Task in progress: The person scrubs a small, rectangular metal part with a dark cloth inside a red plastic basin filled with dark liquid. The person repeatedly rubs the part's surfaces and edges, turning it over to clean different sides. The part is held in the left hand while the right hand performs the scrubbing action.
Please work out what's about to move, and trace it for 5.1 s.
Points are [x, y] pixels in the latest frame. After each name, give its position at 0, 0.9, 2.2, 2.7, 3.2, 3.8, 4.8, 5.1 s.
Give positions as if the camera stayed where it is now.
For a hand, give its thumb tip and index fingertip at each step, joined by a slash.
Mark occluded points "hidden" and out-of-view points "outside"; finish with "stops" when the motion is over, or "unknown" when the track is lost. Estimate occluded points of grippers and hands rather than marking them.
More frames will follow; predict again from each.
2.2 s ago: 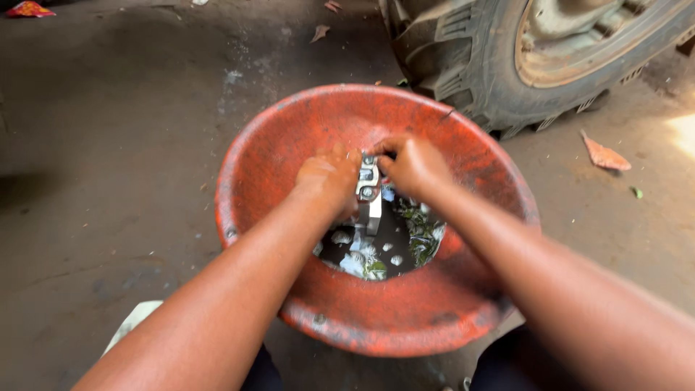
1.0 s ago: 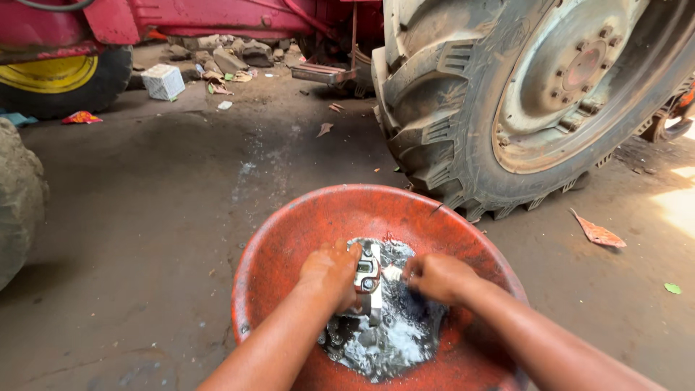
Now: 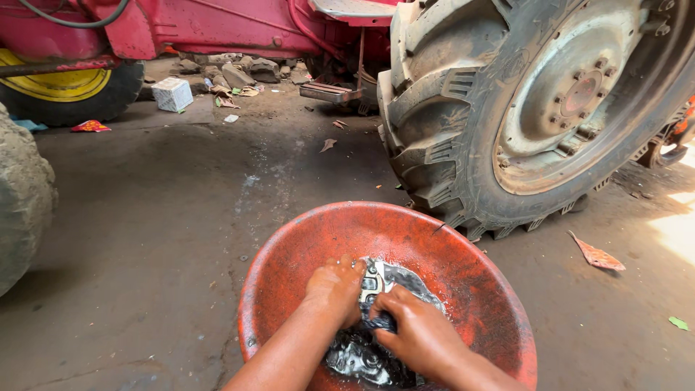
rectangular metal part: [368, 291] [367, 305] [368, 299] [368, 303] [374, 304] [368, 296] [374, 288] [373, 291]
dark cloth: [381, 321] hidden [408, 293] [388, 273] [389, 270] [392, 269] [391, 281] [385, 275]
left hand: [354, 310]/[357, 263] [376, 317]/[343, 280] [382, 341]/[340, 263] [376, 342]/[350, 260] [378, 342]/[353, 263] [368, 332]/[368, 256] [377, 322]/[358, 256] [384, 327]/[358, 261]
right hand: [380, 333]/[379, 314] [381, 321]/[394, 311] [406, 299]/[404, 286] [377, 278]/[392, 270] [379, 277]/[395, 270] [380, 276]/[395, 275] [387, 277]/[389, 280] [389, 262]/[383, 269]

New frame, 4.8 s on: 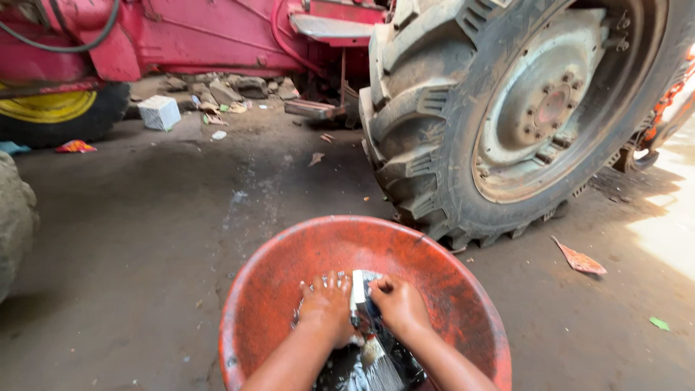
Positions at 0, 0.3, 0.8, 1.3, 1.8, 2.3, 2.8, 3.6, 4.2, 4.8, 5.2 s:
rectangular metal part: [358, 304] [357, 307] [347, 309] [350, 315] [354, 311] [351, 307] [346, 310] [350, 304] stops
dark cloth: [376, 295] [368, 290] [345, 293] [390, 320] [397, 323] [393, 331] [357, 292] [376, 317] [381, 320] [378, 318] [370, 320]
left hand: [362, 338]/[342, 273] [368, 343]/[342, 278] [360, 356]/[339, 282] [362, 355]/[335, 279] [363, 346]/[339, 276] [364, 336]/[338, 270] [357, 346]/[338, 272] [358, 341]/[337, 270] stops
right hand: [371, 292]/[373, 294] [372, 277]/[366, 284] [354, 299]/[348, 282] [374, 328]/[381, 321] [396, 347]/[391, 328] [399, 336]/[390, 316] [358, 297]/[357, 279] [376, 320]/[376, 311] [381, 324]/[382, 318] [379, 325]/[379, 319] [367, 322]/[365, 310]

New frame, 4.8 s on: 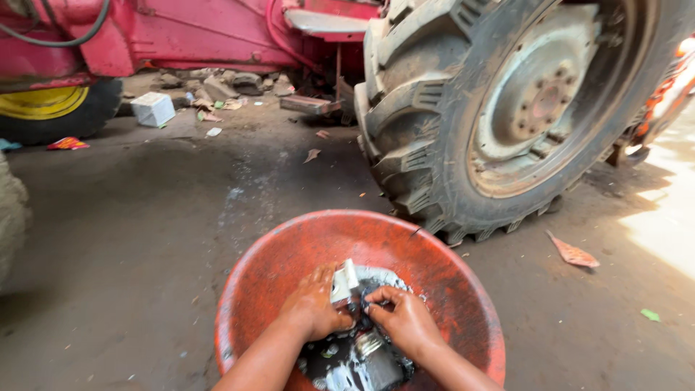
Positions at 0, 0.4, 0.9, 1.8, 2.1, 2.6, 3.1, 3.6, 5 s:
rectangular metal part: [346, 292] [345, 291] [347, 293] [338, 295] [334, 303] [346, 298] [343, 293] [344, 286] [344, 282]
dark cloth: [371, 305] [363, 307] [379, 318] hidden hidden [372, 295] [370, 284] [367, 276] [366, 291]
left hand: [350, 324]/[327, 261] [350, 325]/[327, 262] [357, 326]/[343, 249] [342, 286]/[308, 265] [338, 324]/[309, 283] [349, 334]/[320, 266] [355, 324]/[318, 269] [357, 319]/[318, 268] [355, 312]/[317, 262]
right hand: [372, 312]/[372, 306] [360, 308]/[358, 297] [378, 323]/[378, 316] [389, 319]/[391, 317] [386, 333]/[382, 316] [361, 299]/[366, 290] [366, 290]/[367, 288] [362, 282]/[372, 277] [360, 276]/[361, 283]

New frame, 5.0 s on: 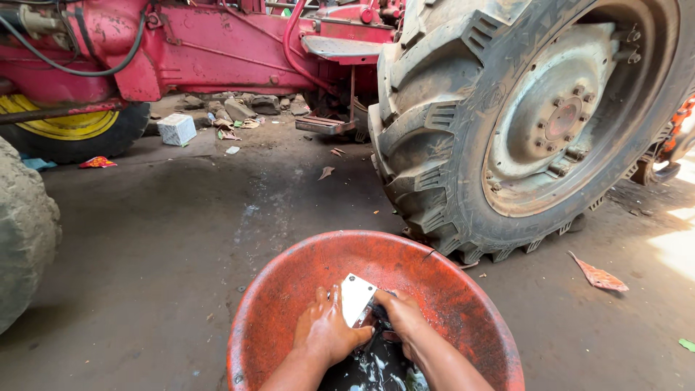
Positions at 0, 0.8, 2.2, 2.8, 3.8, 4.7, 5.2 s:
dark cloth: [380, 313] [408, 306] [401, 333] [397, 291] [360, 281] [401, 337] [360, 304]
left hand: [369, 336]/[330, 282] [372, 333]/[331, 279] [373, 311]/[336, 275] [356, 303]/[341, 276] [353, 290]/[338, 274] [369, 301]/[332, 273] [346, 287]/[337, 275]
right hand: [375, 297]/[375, 304] [410, 328]/[406, 314] [402, 345]/[398, 331] [392, 256]/[379, 260] [358, 246]/[364, 280] [394, 350]/[397, 341] [361, 313]/[367, 293]

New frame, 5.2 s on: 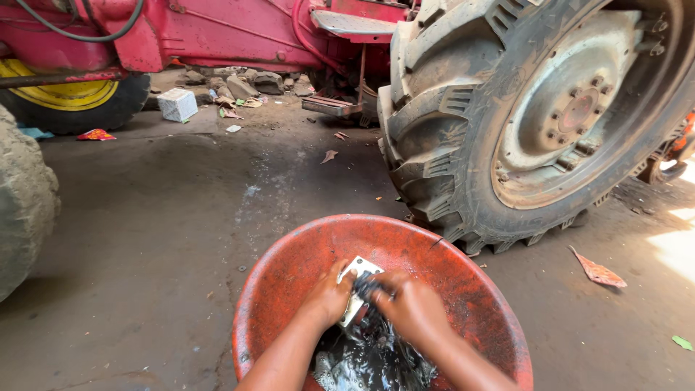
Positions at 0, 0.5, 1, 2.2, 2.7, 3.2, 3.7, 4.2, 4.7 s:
rectangular metal part: [357, 292] [362, 303] [361, 297] [375, 285] [367, 298] [364, 299] stops
dark cloth: [369, 287] [377, 267] [401, 281] [400, 308] [414, 296] [388, 283] [369, 270] [418, 310] [409, 318]
left hand: [355, 270]/[345, 258] [361, 264]/[343, 264] [365, 271]/[342, 261] [389, 283]/[355, 260] [366, 313]/[351, 270] [376, 317]/[338, 261] [374, 315]/[336, 263] stops
right hand: [370, 295]/[376, 276] [366, 277]/[372, 268] [397, 289]/[409, 287] [398, 321]/[402, 302] [410, 298]/[410, 289] [386, 291]/[387, 278] [367, 273]/[369, 265] [413, 309]/[417, 300] [407, 335]/[404, 319]

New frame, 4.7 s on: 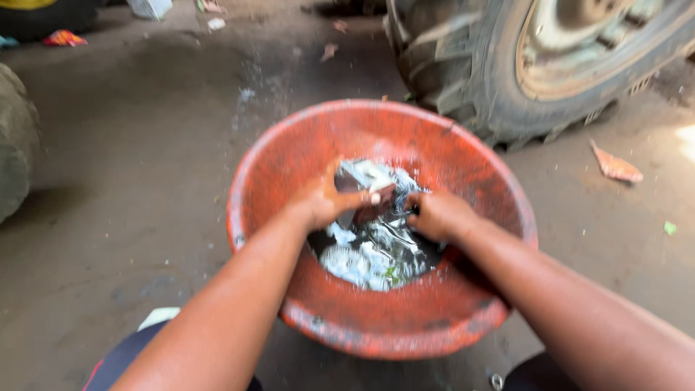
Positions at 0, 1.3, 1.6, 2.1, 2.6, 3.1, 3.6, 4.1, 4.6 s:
rectangular metal part: [364, 188] [367, 185] [365, 188] [365, 187] [365, 193] [348, 202] [353, 198] [363, 191] [366, 190]
dark cloth: [413, 207] [408, 190] [416, 205] [416, 193] [398, 171] [352, 168] [358, 150] [411, 186] [406, 200]
left hand: [374, 203]/[333, 155] [379, 202]/[337, 151] [379, 201]/[339, 151] [377, 197]/[341, 150] [348, 167]/[349, 168] [344, 154]/[348, 172] [349, 151]/[343, 166] [343, 154]/[333, 164] [364, 173]/[344, 161]
right hand: [411, 223]/[408, 210] [407, 193]/[404, 174] [412, 210]/[411, 201] [418, 205]/[418, 189] [400, 166]/[394, 159] [349, 176]/[352, 153] [356, 151]/[372, 155] [410, 197]/[413, 174] [410, 212]/[404, 190]

